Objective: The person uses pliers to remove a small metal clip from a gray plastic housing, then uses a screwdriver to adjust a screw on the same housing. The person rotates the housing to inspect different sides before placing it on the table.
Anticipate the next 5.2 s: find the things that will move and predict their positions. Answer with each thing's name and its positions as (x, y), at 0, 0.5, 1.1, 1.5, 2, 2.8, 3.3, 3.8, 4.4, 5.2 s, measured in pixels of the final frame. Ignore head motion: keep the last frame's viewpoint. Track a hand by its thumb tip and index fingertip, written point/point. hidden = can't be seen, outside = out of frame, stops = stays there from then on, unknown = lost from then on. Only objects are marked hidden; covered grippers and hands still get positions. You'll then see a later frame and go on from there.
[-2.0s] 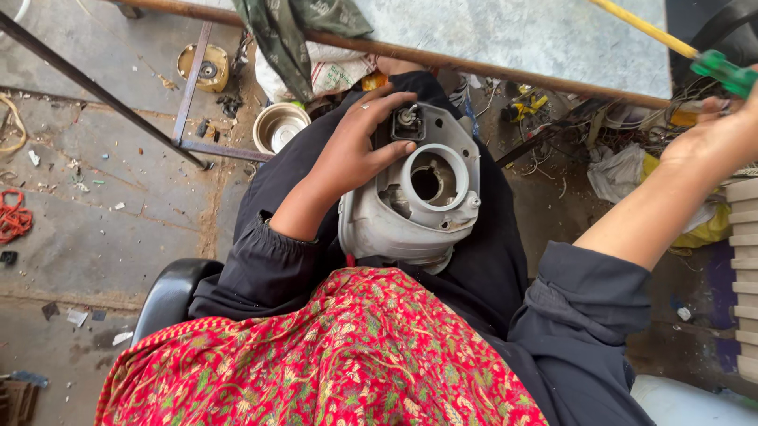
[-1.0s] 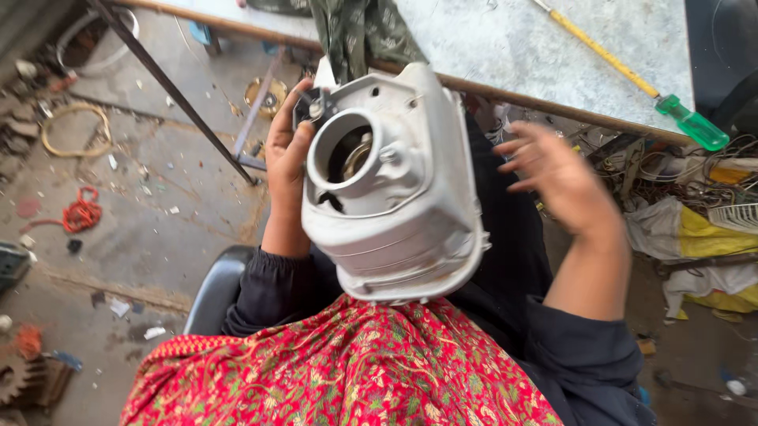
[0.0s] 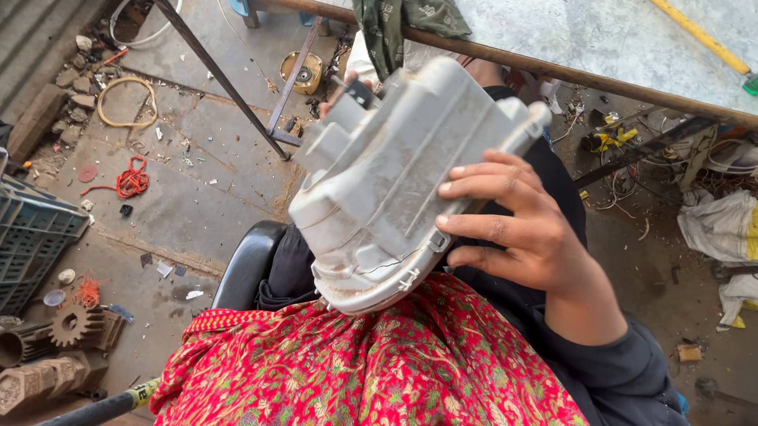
gray plastic headlight housing: (409, 183) (461, 177) (446, 194) (460, 149) (456, 136) (466, 149) (489, 158) (493, 176) (485, 176) (498, 177)
left hand: (337, 139)/(352, 110) (377, 119)/(392, 104) (447, 129)/(451, 98) (431, 171)/(438, 119) (421, 176)/(423, 128) (412, 161)/(414, 138) (427, 190)/(409, 168) (443, 228)/(458, 173) (442, 224)/(459, 183) (453, 211)/(469, 138)
right hand: (451, 264)/(446, 223) (501, 206)/(505, 175) (478, 156)/(488, 148) (447, 169)/(465, 137) (443, 160)/(452, 141) (541, 226)/(540, 187) (579, 214)/(586, 196) (585, 226)/(593, 201) (586, 225)/(591, 202) (595, 230)/(595, 204)

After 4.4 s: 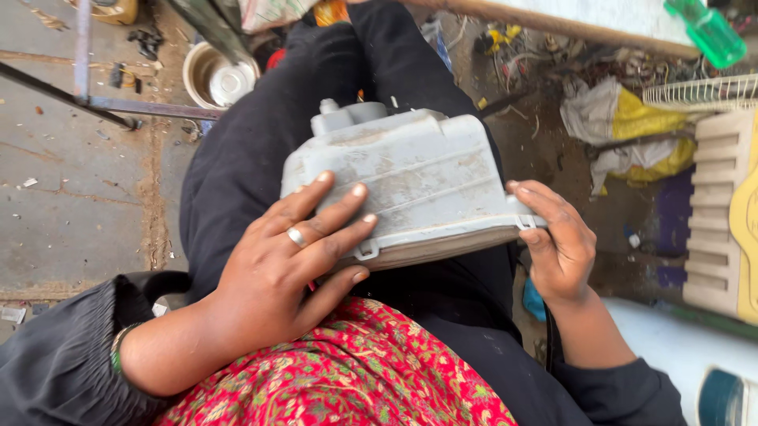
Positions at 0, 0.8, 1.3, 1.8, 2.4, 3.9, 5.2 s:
gray plastic headlight housing: (400, 189) (416, 188) (410, 193) (422, 201) (411, 202) (360, 201) (338, 360)
left hand: (358, 276)/(369, 222) (369, 258)/(370, 153) (368, 269)/(363, 167) (367, 291)/(373, 154) (372, 287)/(369, 184) (178, 125)/(212, 95) outside/(208, 238)
right hand: (525, 232)/(524, 193) (533, 231)/(527, 190) (537, 228)/(528, 188) (455, 286)/(481, 227) (391, 268)/(406, 241) (482, 279)/(491, 233) (461, 376)/(475, 363)

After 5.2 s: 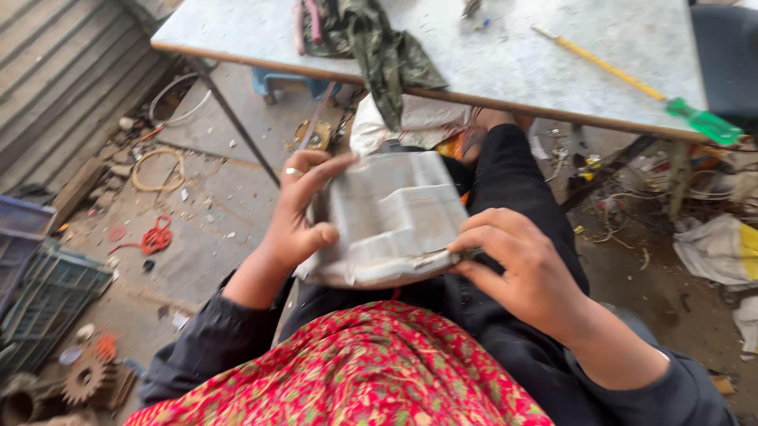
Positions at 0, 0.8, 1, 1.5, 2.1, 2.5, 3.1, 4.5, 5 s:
gray plastic headlight housing: (385, 219) (358, 249) (342, 238) (311, 180) (304, 169) (292, 182) (302, 172) (343, 187) (353, 100)
left hand: (336, 236)/(346, 163) (338, 279)/(327, 245) (323, 284)/(309, 241) (312, 259)/(330, 198) (230, 205)/(272, 182) (177, 170)/(229, 156) (197, 155)/(237, 152) (303, 235)/(288, 214) (264, 96)/(251, 76)
right hand: (456, 269)/(460, 247) (449, 277)/(443, 252) (430, 256)/(420, 228) (403, 214)/(393, 184) (416, 173)/(395, 131) (390, 185)/(376, 157) (382, 163)/(373, 149) (411, 171)/(389, 170) (431, 112)/(403, 108)

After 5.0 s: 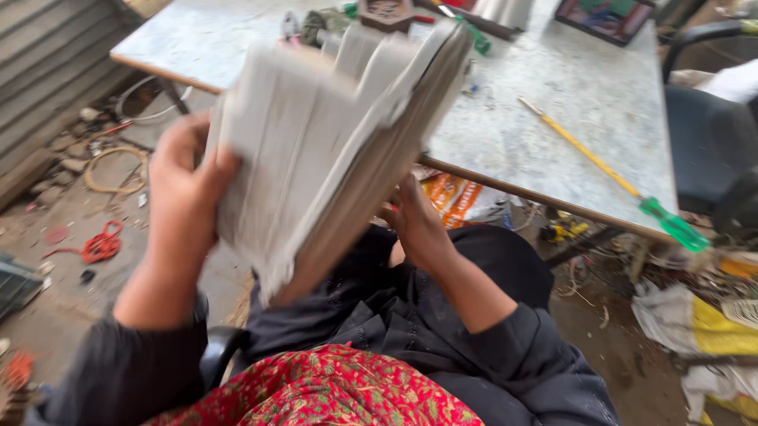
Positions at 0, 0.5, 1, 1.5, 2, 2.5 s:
gray plastic headlight housing: (332, 160) (368, 88) (371, 80) (345, 104) (319, 270) (323, 247)
yellow screwdriver with green handle: (611, 173) (611, 173) (611, 173) (616, 162) (558, 118) hidden
left hand: (236, 155)/(229, 124) (324, 14)/(324, 27) (329, 8)/(321, 25) (268, 52)/(283, 66) (287, 202)/(293, 196) (275, 193)/(292, 193)
right hand: (409, 178)/(383, 166) (409, 183)/(396, 162) (623, 198)/(644, 172) (647, 205)/(654, 200) (563, 183)/(569, 171) (457, 188)/(465, 160)

